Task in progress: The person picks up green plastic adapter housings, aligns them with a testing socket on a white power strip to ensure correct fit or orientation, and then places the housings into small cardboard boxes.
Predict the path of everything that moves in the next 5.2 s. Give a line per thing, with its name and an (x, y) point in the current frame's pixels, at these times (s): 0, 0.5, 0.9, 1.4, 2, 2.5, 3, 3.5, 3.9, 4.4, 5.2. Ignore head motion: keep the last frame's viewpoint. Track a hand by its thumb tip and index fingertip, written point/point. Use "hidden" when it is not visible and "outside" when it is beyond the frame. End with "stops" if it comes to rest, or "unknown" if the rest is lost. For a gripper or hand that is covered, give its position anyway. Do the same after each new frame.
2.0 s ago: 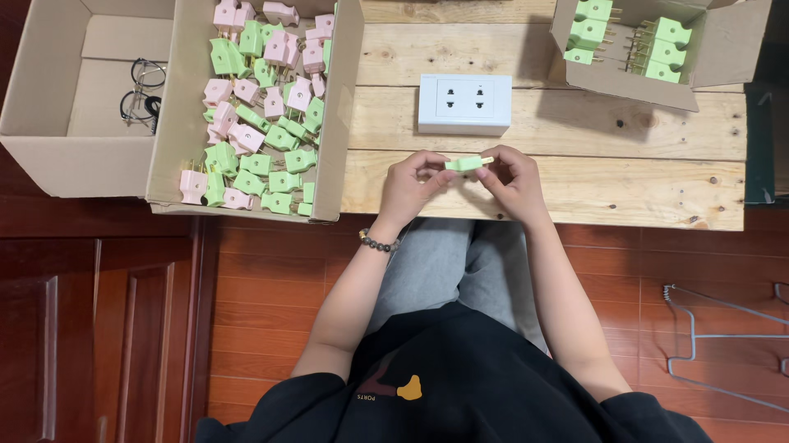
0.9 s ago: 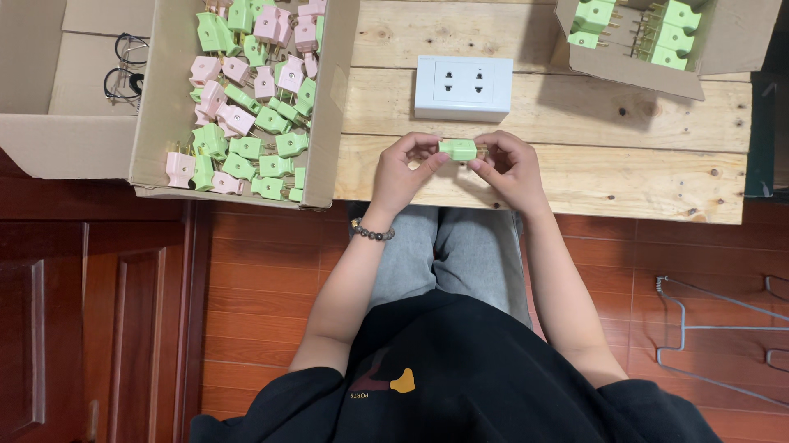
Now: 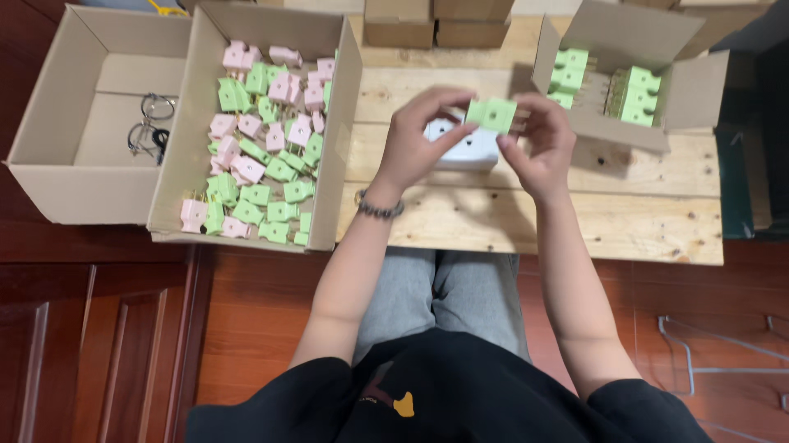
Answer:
green plug adapter: (491, 114) (485, 90) (486, 96) (493, 92) (493, 95) (496, 99) (482, 99) (486, 101) (477, 92) (482, 96) (476, 82)
left hand: (478, 127)/(474, 93) (485, 112)/(482, 66) (492, 112)/(487, 71) (488, 107)/(484, 64) (485, 108)/(483, 75) (489, 118)/(483, 80) (486, 113)/(483, 75) (481, 114)/(471, 91) (482, 102)/(478, 69) (484, 109)/(479, 67) (476, 93)/(472, 69)
right hand: (495, 135)/(516, 94) (493, 109)/(510, 77) (488, 110)/(492, 70) (513, 108)/(513, 73) (503, 110)/(509, 80) (514, 111)/(513, 88) (486, 112)/(472, 100) (504, 114)/(497, 107) (490, 103)/(494, 69) (498, 114)/(503, 82) (489, 95)/(484, 81)

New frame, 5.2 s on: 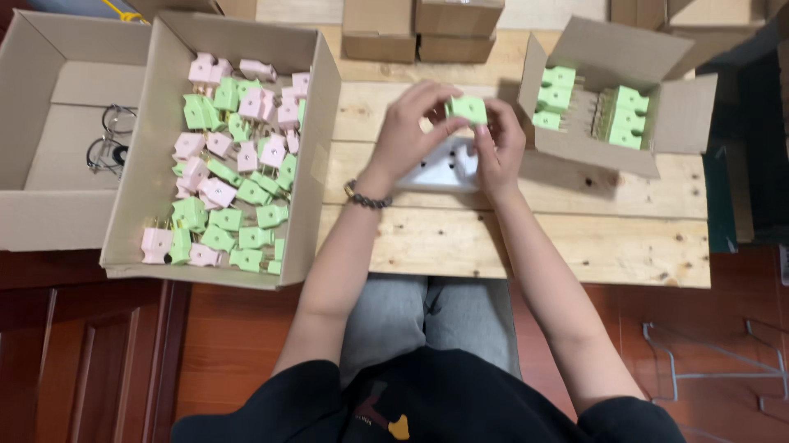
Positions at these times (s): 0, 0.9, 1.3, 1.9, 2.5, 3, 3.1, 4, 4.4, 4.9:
green plug adapter: (467, 110) (455, 161) (443, 153) (424, 139) (425, 147) (425, 153) (424, 134) (572, 111) (556, 98) (555, 98)
white socket box: (444, 166) (439, 184) (443, 178) (437, 179) (435, 174) (437, 174) (438, 174) (447, 176) stops
left hand: (467, 122)/(463, 97) (455, 164)/(445, 151) (446, 166)/(461, 159) (426, 161)/(438, 132) (414, 138)/(423, 150) (421, 173)/(417, 151) (445, 153)/(432, 143) (419, 239)/(417, 228) (414, 237)/(418, 229) (412, 239)/(417, 233)
right hand: (481, 123)/(476, 106) (441, 209)/(460, 149) (444, 196)/(458, 151) (447, 197)/(460, 152) (447, 193)/(460, 149) (448, 193)/(461, 150) (445, 192)/(460, 148) (573, 132)/(582, 100) (561, 126)/(567, 116) (433, 249)/(433, 225)

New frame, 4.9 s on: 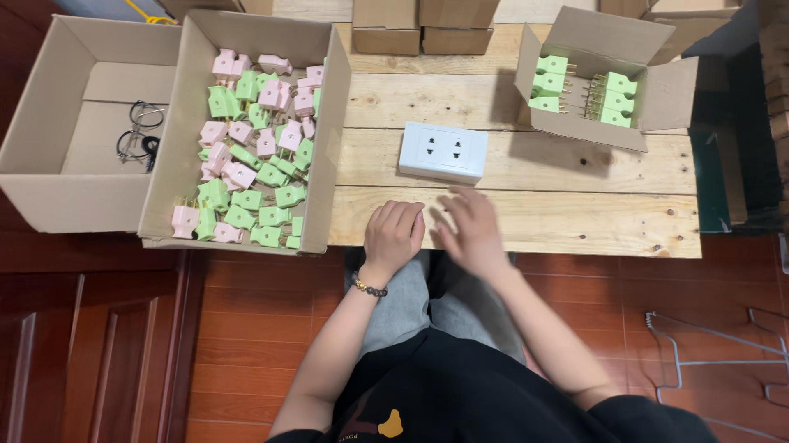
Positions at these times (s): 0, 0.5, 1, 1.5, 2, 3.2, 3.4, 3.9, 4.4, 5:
green plug adapter: (285, 166) (285, 166) (349, 155) (470, 133) (487, 113) (480, 115) (486, 111) stops
left hand: (419, 212)/(424, 207) (377, 310)/(416, 284) (271, 175)/(291, 159) (487, 162)/(470, 117) (486, 128)/(486, 96) (467, 114)/(481, 89) (471, 119)/(481, 90) (469, 111)/(474, 100) (473, 112)/(480, 91) (471, 113)/(481, 97)
right hand: (439, 221)/(439, 198) (431, 220)/(435, 204) (433, 221)/(432, 207) (538, 142)/(498, 125) (511, 108)/(496, 115) (497, 130)/(499, 116) (521, 116)/(507, 100) (518, 110)/(501, 110) (522, 123)/(491, 110) (515, 113)/(501, 105)

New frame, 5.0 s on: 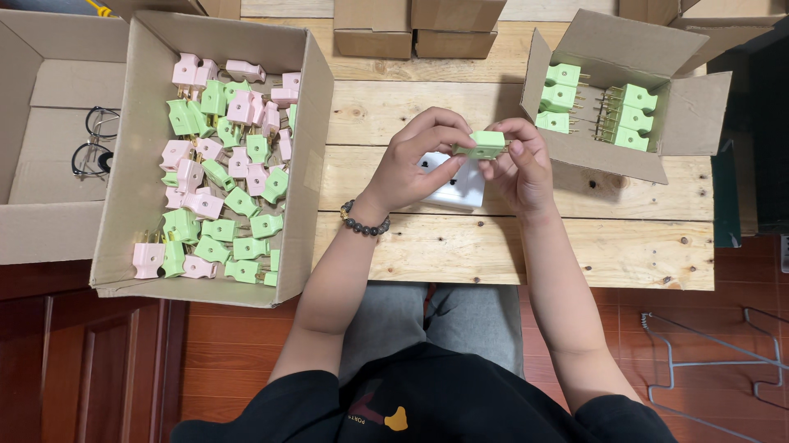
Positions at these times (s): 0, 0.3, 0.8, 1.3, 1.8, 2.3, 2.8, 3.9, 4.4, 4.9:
green plug adapter: (482, 144) (481, 146) (468, 153) (478, 147) (483, 152) (473, 137) (470, 143) hidden hidden (429, 147)
white socket box: (446, 181) (446, 181) (446, 181) (446, 181) (446, 181) (446, 181) (446, 181) (432, 168) stops
left hand: (465, 154)/(477, 140) (461, 150)/(463, 149) (460, 150)/(450, 145) (475, 163)/(475, 135) (477, 163)/(483, 138) (472, 155)/(458, 128) (455, 147)/(467, 131) (464, 151)/(471, 162) (443, 176)/(450, 163) (438, 154)/(444, 143)
right hand: (516, 142)/(500, 130) (505, 155)/(501, 132) (474, 173)/(483, 145) (503, 147)/(500, 125) (489, 149)/(473, 127) (497, 141)/(494, 132) (477, 148)/(490, 132) (452, 200)/(477, 151) (452, 194)/(472, 148) (451, 194)/(473, 148)

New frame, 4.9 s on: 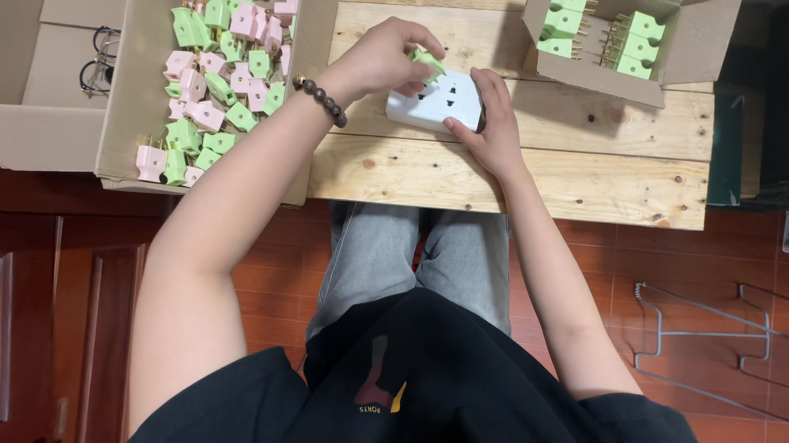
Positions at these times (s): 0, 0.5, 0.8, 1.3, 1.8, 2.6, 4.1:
green plug adapter: (427, 62) (427, 77) (428, 85) (427, 81) (426, 78) outside hidden
white socket box: (435, 100) (436, 100) (437, 98) (437, 98) (441, 95) (450, 94) (444, 96)
left hand: (435, 69)/(443, 58) (409, 64)/(413, 79) (406, 81)/(434, 86) (434, 71)/(435, 85) (423, 112)/(422, 72) (621, 7)/(604, 10) (588, 35)/(593, 41)
right hand: (447, 117)/(471, 71) (448, 118)/(471, 71) (449, 119)/(471, 71) (447, 118)/(470, 71) (449, 120)/(473, 73) (454, 120)/(480, 72) (458, 131)/(475, 110)

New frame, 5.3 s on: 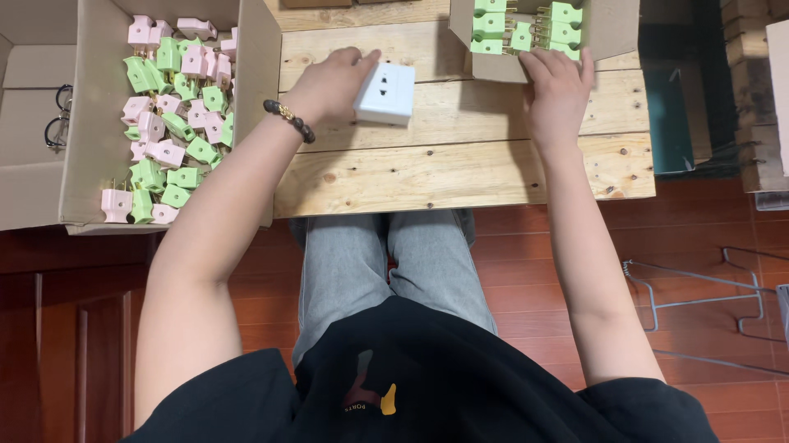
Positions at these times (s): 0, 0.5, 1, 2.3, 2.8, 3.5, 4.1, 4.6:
white socket box: (374, 92) (356, 59) (346, 66) stops
small cardboard box of green plugs: (528, 32) (500, 90) (428, 177) (423, 170) (424, 178) (402, 104) outside outside
left hand: (362, 112)/(378, 47) (324, 79)/(348, 22) (322, 224)/(303, 179) (380, 196)/(344, 123) (381, 239)/(388, 183) (337, 159)/(328, 127) outside outside
right hand: (534, 82)/(521, 53) (511, 144)/(494, 124) (429, 244)/(411, 230) (451, 201)/(515, 122) (441, 221)/(442, 172) (513, 206)/(556, 153) (516, 183)/(517, 158) (513, 179)/(514, 159)

